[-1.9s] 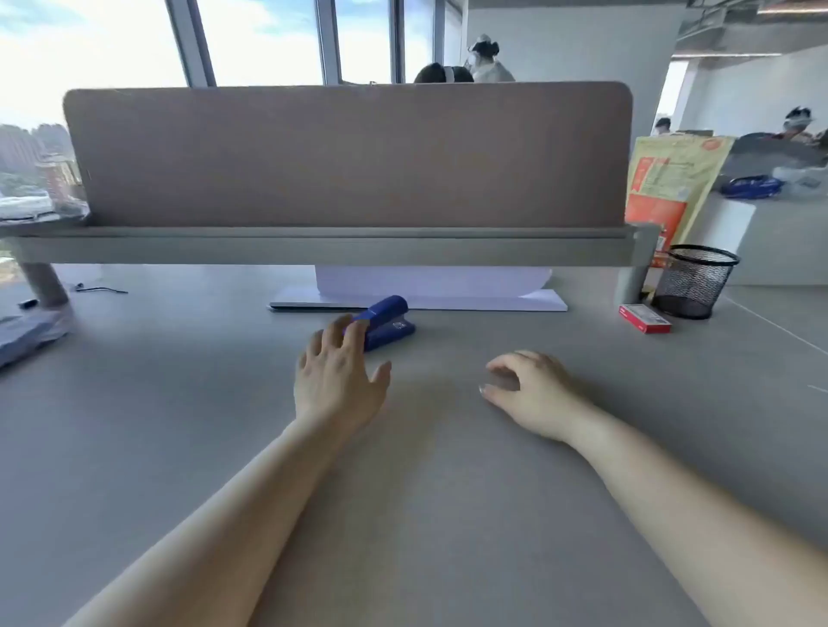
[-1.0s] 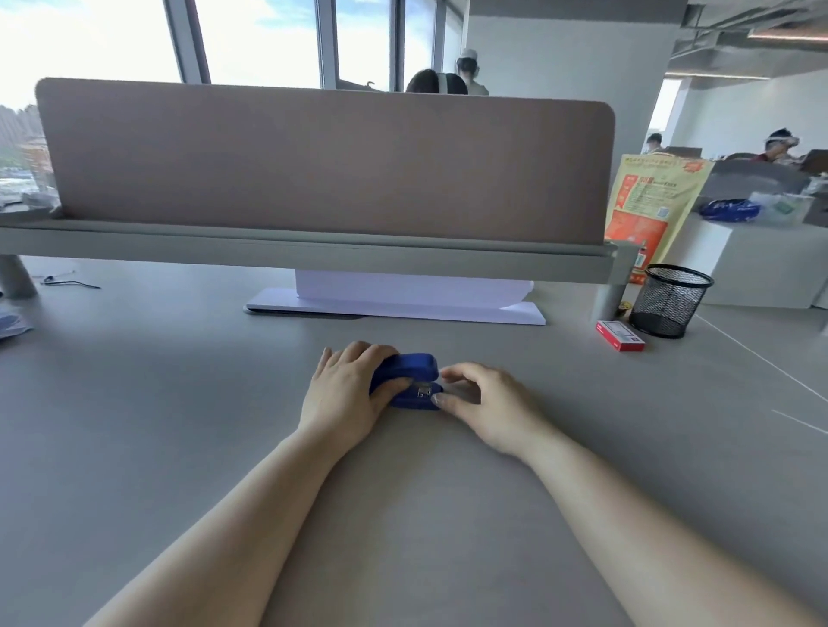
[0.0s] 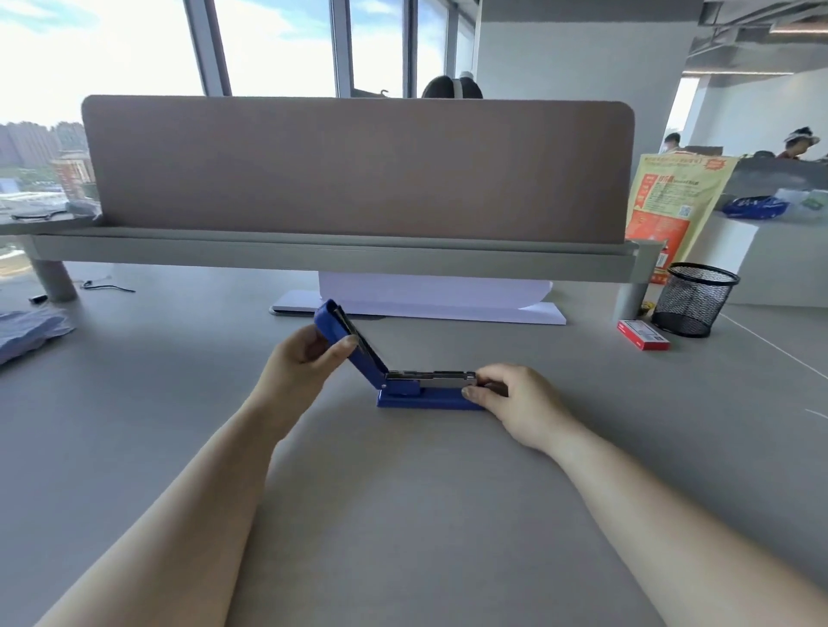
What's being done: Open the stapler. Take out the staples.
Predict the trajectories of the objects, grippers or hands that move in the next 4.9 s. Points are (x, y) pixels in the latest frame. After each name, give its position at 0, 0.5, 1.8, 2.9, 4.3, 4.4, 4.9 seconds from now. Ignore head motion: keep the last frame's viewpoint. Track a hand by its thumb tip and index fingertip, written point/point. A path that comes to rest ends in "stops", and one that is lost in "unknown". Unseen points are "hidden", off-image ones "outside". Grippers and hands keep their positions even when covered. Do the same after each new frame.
red and white staple box: (643, 335) (643, 335) (645, 334) (708, 437) (703, 455) (708, 457) (714, 456)
left hand: (353, 338)/(357, 337) (354, 373)/(320, 364) (636, 422)/(609, 377) (661, 432)/(645, 394) (671, 448)/(666, 412) (669, 451)/(662, 416) (667, 454)/(663, 418)
right hand: (463, 387)/(479, 401) (480, 378)/(489, 391) (627, 353)/(646, 327) (720, 460)/(710, 441) (737, 479)/(727, 440) (751, 482)/(736, 444) (771, 489)/(753, 448)

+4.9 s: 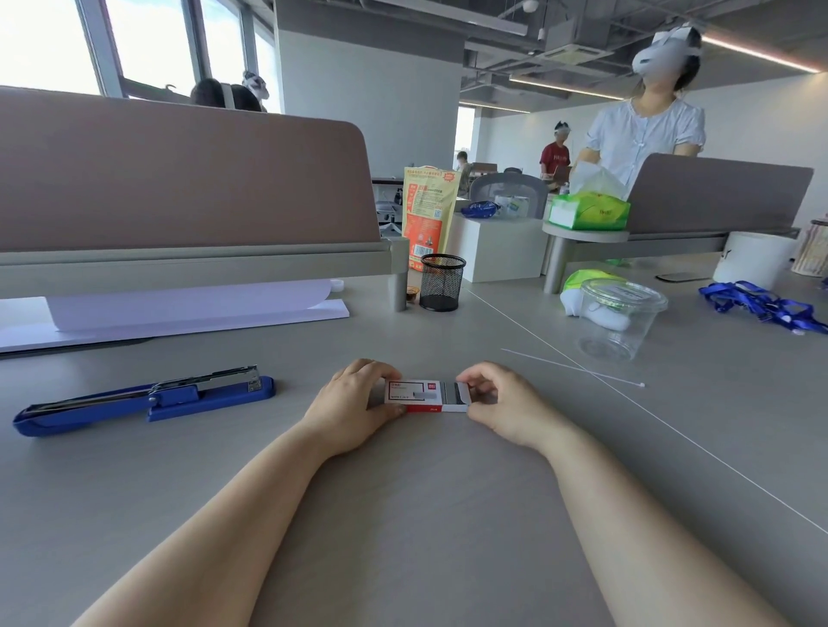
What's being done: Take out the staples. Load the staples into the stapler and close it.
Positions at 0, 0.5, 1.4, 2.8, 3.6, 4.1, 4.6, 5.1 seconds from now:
silver strip of staples: hidden hidden hidden (477, 389) (448, 394) (444, 376) (265, 359) (242, 362)
left hand: (402, 404)/(400, 377) (400, 405)/(399, 375) (399, 404)/(396, 373) (395, 394)/(391, 370) (402, 400)/(394, 378) (390, 393)/(377, 356) (154, 401)/(137, 362) (158, 398)/(161, 374)
right hand: (467, 409)/(455, 383) (460, 408)/(451, 380) (453, 403)/(455, 378) (483, 382)/(476, 378) (455, 384)/(445, 388) (454, 367)/(443, 364) (285, 357)/(274, 353) (255, 357)/(253, 349)

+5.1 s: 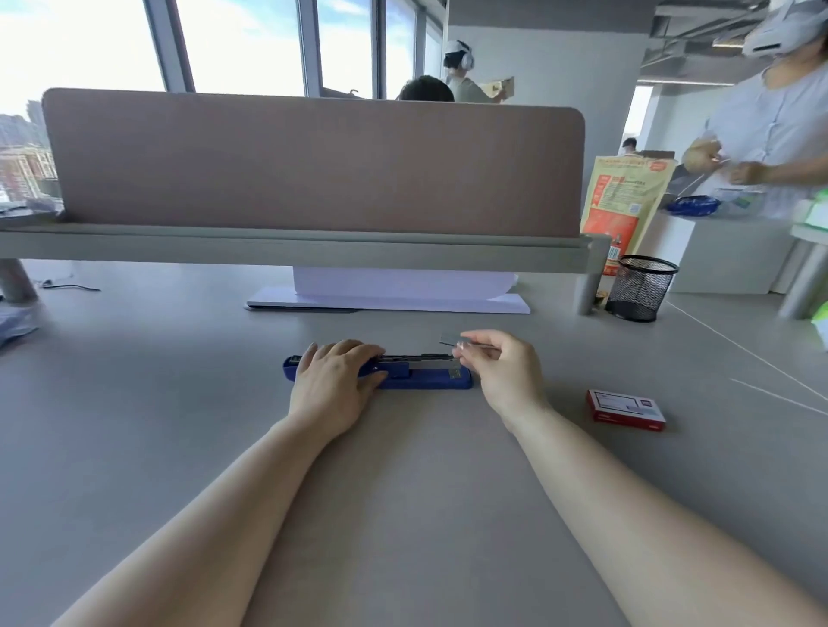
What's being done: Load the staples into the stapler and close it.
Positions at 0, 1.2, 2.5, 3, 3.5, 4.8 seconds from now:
blue stapler: (388, 371) (391, 377) (428, 368) (433, 373) (433, 376) (446, 308)
red and white staple box: (626, 410) (626, 410) (626, 410) (626, 410) (626, 410) (489, 325)
silver strip of staples: (452, 345) (435, 361) hidden hidden hidden hidden
left hand: (382, 364)/(383, 344) (381, 365)/(382, 352) (422, 374)/(416, 310) (428, 386)/(436, 341) (431, 391)/(437, 345) (458, 328)/(442, 292)
right hand: (465, 342)/(461, 334) (448, 358)/(445, 352) (488, 384)/(479, 362) (491, 379)/(476, 360) (487, 384)/(480, 363) (507, 336)/(485, 323)

